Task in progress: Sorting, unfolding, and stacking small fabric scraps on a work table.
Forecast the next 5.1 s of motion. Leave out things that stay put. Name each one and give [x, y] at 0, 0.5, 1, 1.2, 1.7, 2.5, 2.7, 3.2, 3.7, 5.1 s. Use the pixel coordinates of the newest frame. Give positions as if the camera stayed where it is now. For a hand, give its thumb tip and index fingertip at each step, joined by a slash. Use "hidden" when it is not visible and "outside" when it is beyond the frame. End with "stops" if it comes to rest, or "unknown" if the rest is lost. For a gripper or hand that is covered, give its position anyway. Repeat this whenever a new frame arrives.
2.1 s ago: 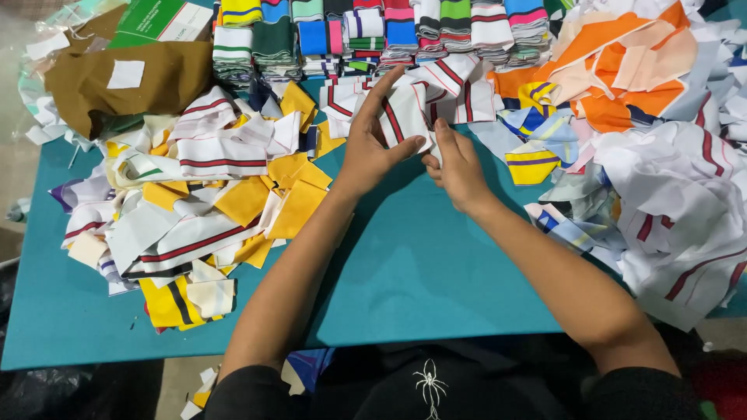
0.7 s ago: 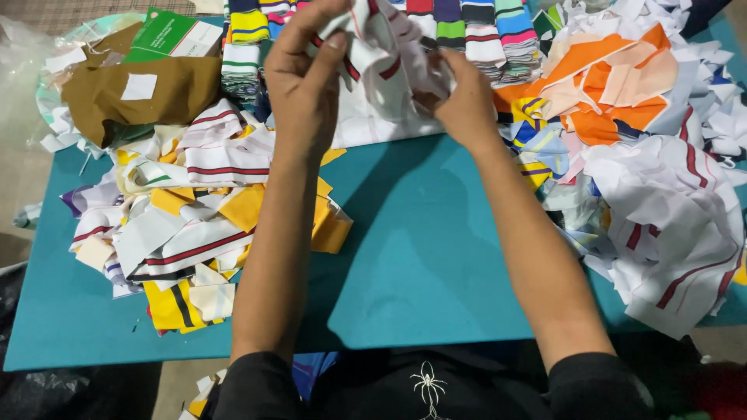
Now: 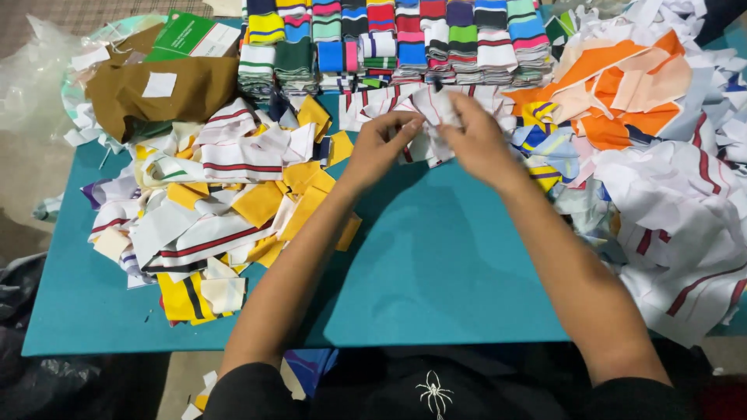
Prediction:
white fabric piece with red stripes: [420, 117] [438, 114] [438, 114] [438, 114] [438, 114] [438, 114] [438, 114] [440, 115] [432, 117] [438, 122]
black-bladed thread snips: [438, 99] [405, 129] [396, 124] [401, 109] [371, 112] [418, 134] [422, 137] [435, 148] [424, 158] [436, 159]
narrow white fabric strip: [441, 111] [425, 161] [425, 134] [453, 108] [473, 112] [421, 157] [426, 161] [438, 173] [431, 192] [432, 187]
left hand: [421, 123]/[425, 118] [409, 133]/[409, 137] [373, 111]/[377, 122] [378, 111]/[383, 122] [343, 119]/[352, 131] [405, 130]/[412, 136] [408, 132]/[413, 131] [382, 121]/[379, 97] [398, 121]/[380, 91] [422, 145]/[415, 107]
right hand: [443, 127]/[441, 100] [421, 146]/[420, 139] [454, 124]/[442, 127] [509, 107]/[494, 107] [596, 113]/[596, 106] [429, 141]/[422, 145] [434, 137]/[427, 138] [445, 125]/[420, 161] [434, 147]/[409, 159] [442, 137]/[426, 154]

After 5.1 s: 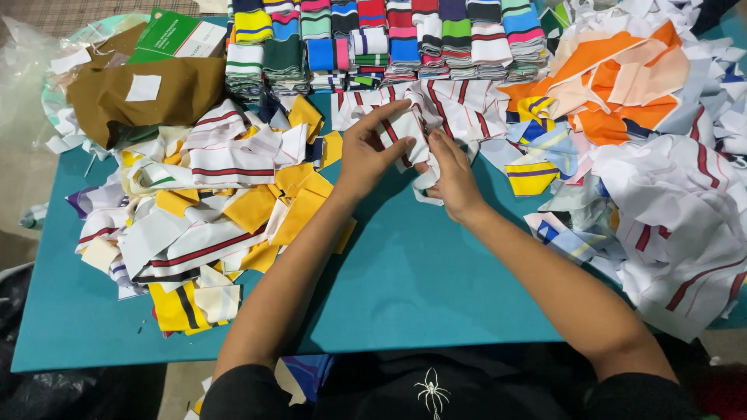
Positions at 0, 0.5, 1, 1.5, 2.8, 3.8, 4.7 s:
left hand: [415, 141]/[408, 101] [411, 138]/[399, 103] [416, 145]/[401, 101] [421, 144]/[400, 95] [430, 160]/[409, 100] [437, 169]/[418, 104] [438, 174]/[419, 103]
right hand: [435, 131]/[420, 150] [434, 137]/[418, 153] [436, 133]/[424, 139] [431, 129]/[418, 148] [433, 130]/[417, 134] [436, 127]/[442, 125] [428, 117]/[421, 156]

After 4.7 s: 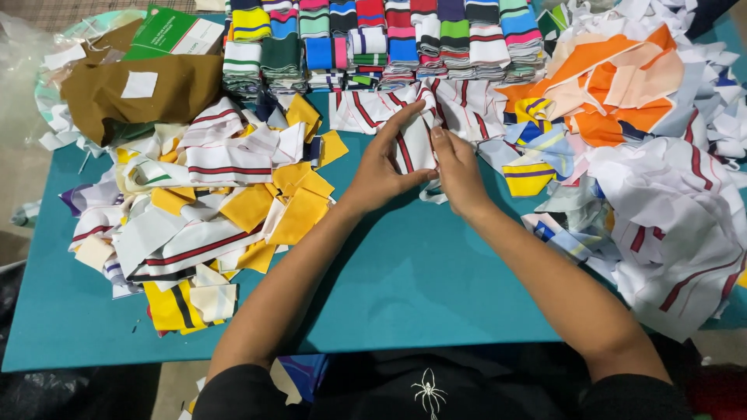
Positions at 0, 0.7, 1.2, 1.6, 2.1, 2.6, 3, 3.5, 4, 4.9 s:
white fabric piece with red stripes: [432, 121] [412, 118] [415, 122] [412, 126] [412, 119] [395, 108] [407, 119] [405, 116] [374, 122] [374, 122]
black-bladed thread snips: [438, 149] [442, 132] [437, 132] [433, 137] [454, 118] [462, 88] [537, 46] [456, 120] [419, 115] [413, 127]
narrow white fabric strip: [430, 190] [439, 178] [438, 176] [437, 180] [449, 167] [476, 103] [545, 65] [456, 128] [419, 144] [425, 136]
left hand: [438, 175]/[420, 103] [372, 127]/[372, 93] [375, 120]/[373, 96] [381, 125]/[378, 101] [377, 125]/[369, 89] [388, 112]/[391, 79] [353, 123]/[355, 101] [394, 135]/[393, 107] [417, 148]/[415, 161] [436, 155]/[435, 144]
right hand: [429, 117]/[421, 157] [436, 136]/[438, 127] [437, 138]/[438, 130] [436, 146]/[431, 136] [447, 127]/[450, 114] [456, 101]/[458, 81] [529, 53]/[534, 48] [454, 124]/[440, 111] [419, 132]/[410, 111] [425, 135]/[404, 107]

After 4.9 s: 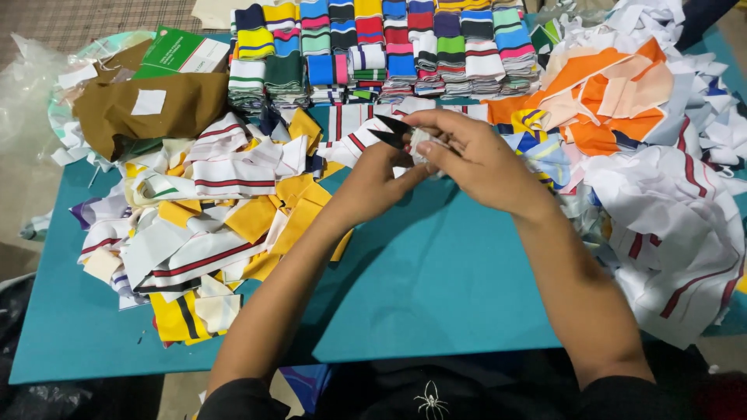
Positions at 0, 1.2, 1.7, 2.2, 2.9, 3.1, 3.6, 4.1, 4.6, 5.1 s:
black-bladed thread snips: [411, 139] [429, 115] [421, 125] [428, 125] [432, 131] [435, 132] [437, 122] [432, 132] [423, 135] [429, 126]
narrow white fabric strip: [423, 147] [431, 168] [423, 176] [417, 160] [418, 150] [420, 142] [432, 137] [434, 138] [427, 143] [431, 134]
left hand: [434, 165]/[433, 154] [429, 159]/[446, 157] [420, 146]/[432, 150] [416, 141]/[428, 144] [417, 156]/[432, 152] [417, 151]/[432, 146] [416, 148]/[430, 142] [413, 149]/[427, 146] [410, 138]/[421, 137] [410, 151]/[424, 155]
right hand: [422, 146]/[401, 119] [436, 121]/[425, 101] [436, 141]/[417, 104] [431, 145]/[424, 118] [439, 144]/[435, 123] [434, 148]/[431, 123] [440, 143]/[439, 115] [440, 149]/[440, 120] [431, 139]/[423, 131] [438, 138]/[434, 123]

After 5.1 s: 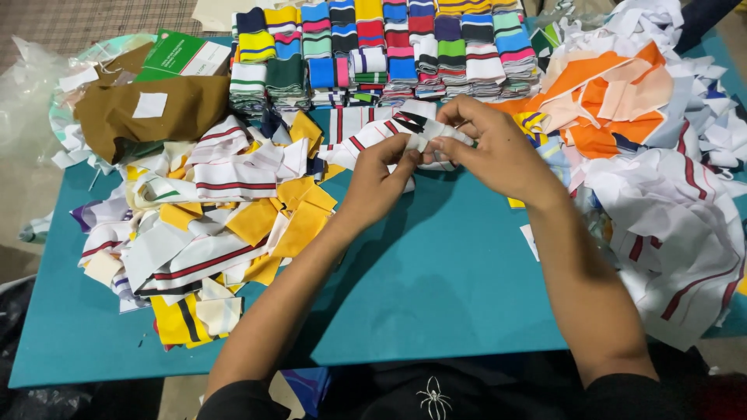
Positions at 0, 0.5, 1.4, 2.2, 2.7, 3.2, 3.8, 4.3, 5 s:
white fabric piece with red stripes: [376, 134] [376, 134] [376, 134] [376, 134] [376, 134] [376, 134] [376, 134] [376, 134] [403, 141]
black-bladed thread snips: [430, 128] [425, 152] [443, 125] [432, 136] [436, 138] [433, 132] [424, 138] [414, 139] [448, 113]
narrow white fabric strip: [432, 136] [431, 155] [439, 138] [433, 144] [427, 146] [431, 144] [427, 147] [424, 143] [454, 120]
left hand: [410, 153]/[424, 157] [411, 153]/[425, 155] [424, 163]/[435, 166] [423, 158]/[433, 166] [422, 157]/[434, 160] [423, 156]/[435, 157] [415, 155]/[421, 157] [421, 148]/[419, 145] [385, 135]/[369, 152]
right hand: [439, 140]/[435, 126] [435, 155]/[418, 140] [447, 136]/[433, 119] [428, 156]/[429, 134] [438, 146]/[426, 141] [438, 148]/[437, 135] [436, 147]/[432, 133] [417, 149]/[415, 132] [446, 125]/[450, 113]

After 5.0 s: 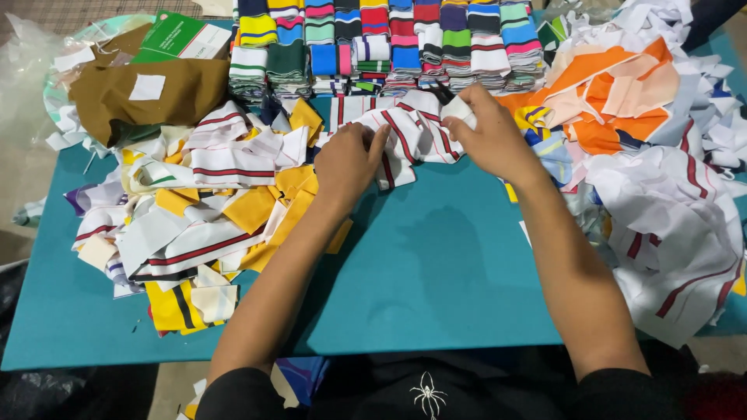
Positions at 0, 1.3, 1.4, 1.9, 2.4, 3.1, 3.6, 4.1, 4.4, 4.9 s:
white fabric piece with red stripes: [409, 132] [405, 118] [408, 117] [408, 123] [411, 124] [407, 127] stops
black-bladed thread snips: [453, 106] [446, 122] [447, 121] [464, 108] [417, 163] [423, 156] [419, 159] [425, 158] stops
narrow white fabric strip: [459, 113] hidden hidden hidden [419, 168] hidden hidden hidden hidden hidden
left hand: [388, 127]/[371, 145] [376, 95]/[383, 114] [355, 90]/[367, 111] [361, 123]/[373, 98] [396, 137]/[380, 97] [416, 154]/[402, 98] [416, 158]/[401, 101] [417, 165]/[402, 104] stops
right hand: [451, 119]/[455, 106] [446, 121]/[443, 135] [443, 122]/[440, 135] [459, 106]/[464, 116] [421, 141]/[405, 169] [427, 138]/[422, 167] [422, 139]/[421, 169] [424, 133]/[423, 162] [424, 134]/[425, 162] [426, 132]/[430, 167]

